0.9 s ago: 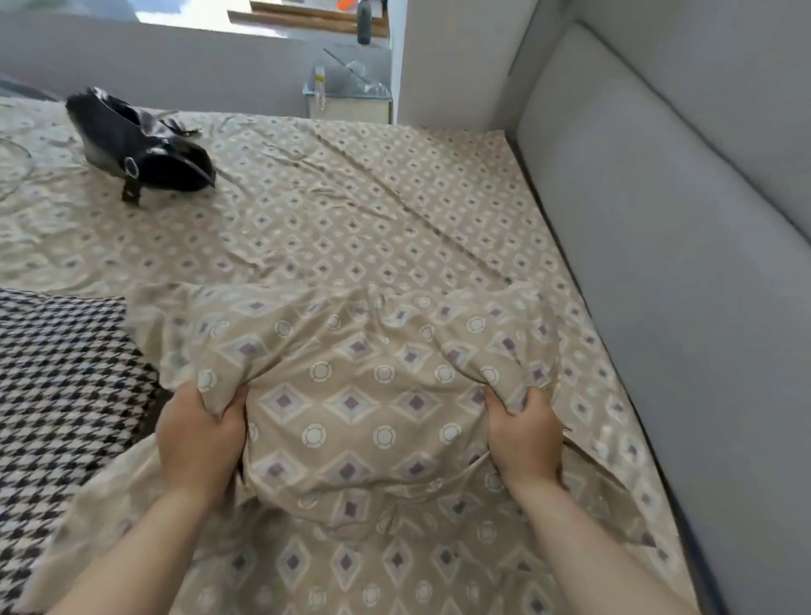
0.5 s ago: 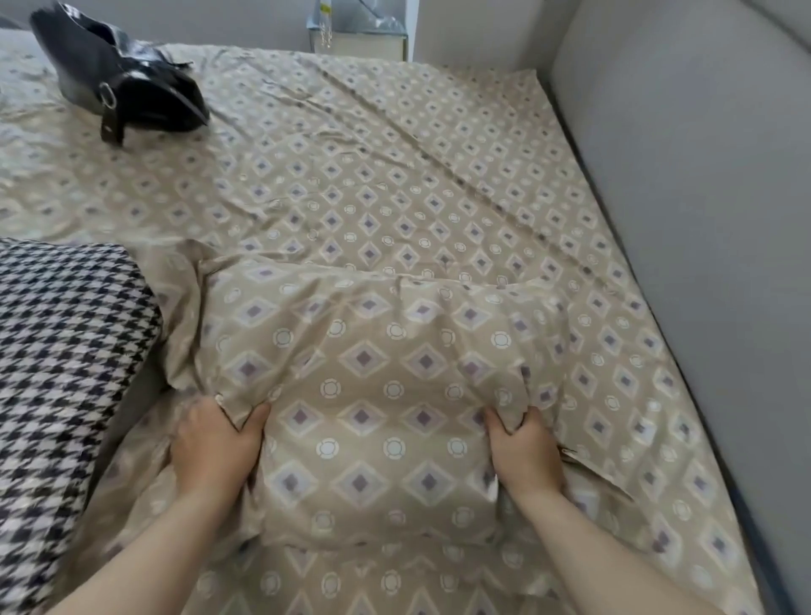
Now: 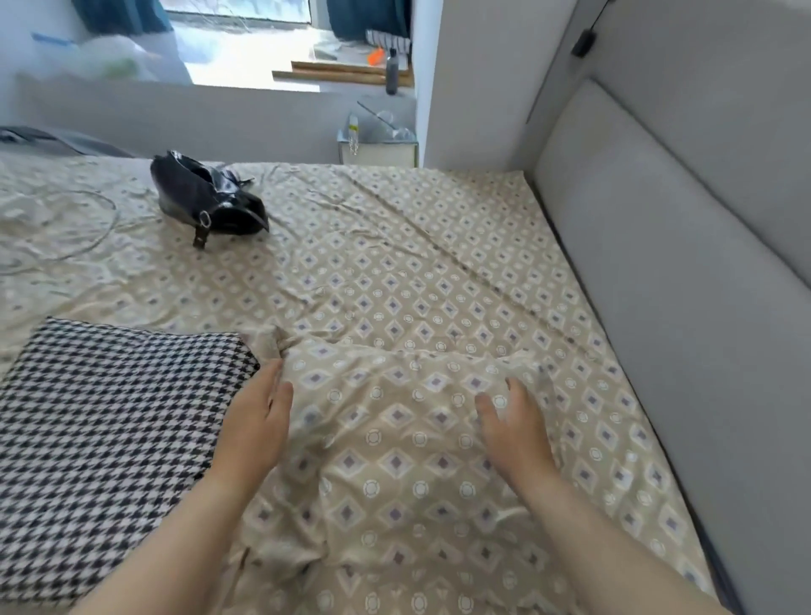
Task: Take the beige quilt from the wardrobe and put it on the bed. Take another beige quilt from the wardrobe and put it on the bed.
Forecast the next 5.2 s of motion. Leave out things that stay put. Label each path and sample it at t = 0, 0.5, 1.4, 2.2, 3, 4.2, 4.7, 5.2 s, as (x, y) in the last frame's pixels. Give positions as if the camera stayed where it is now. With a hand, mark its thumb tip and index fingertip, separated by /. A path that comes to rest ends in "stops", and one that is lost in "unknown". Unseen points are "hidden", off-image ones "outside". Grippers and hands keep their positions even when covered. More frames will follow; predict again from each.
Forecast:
right hand: (478, 393)/(507, 375) outside unknown

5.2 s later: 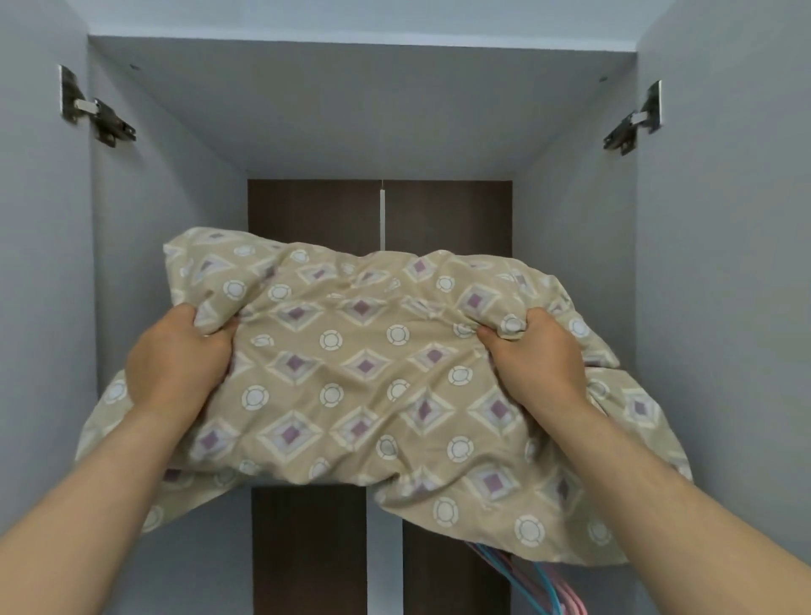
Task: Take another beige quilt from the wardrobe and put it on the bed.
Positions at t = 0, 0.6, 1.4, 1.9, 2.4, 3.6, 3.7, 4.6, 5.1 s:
beige diamond-patterned quilt: (380, 380) (396, 545) hidden hidden hidden hidden hidden hidden hidden
left hand: (234, 309)/(210, 337) (181, 386)/(151, 434) outside unknown
right hand: (480, 322)/(515, 338) (576, 410)/(642, 441) unknown

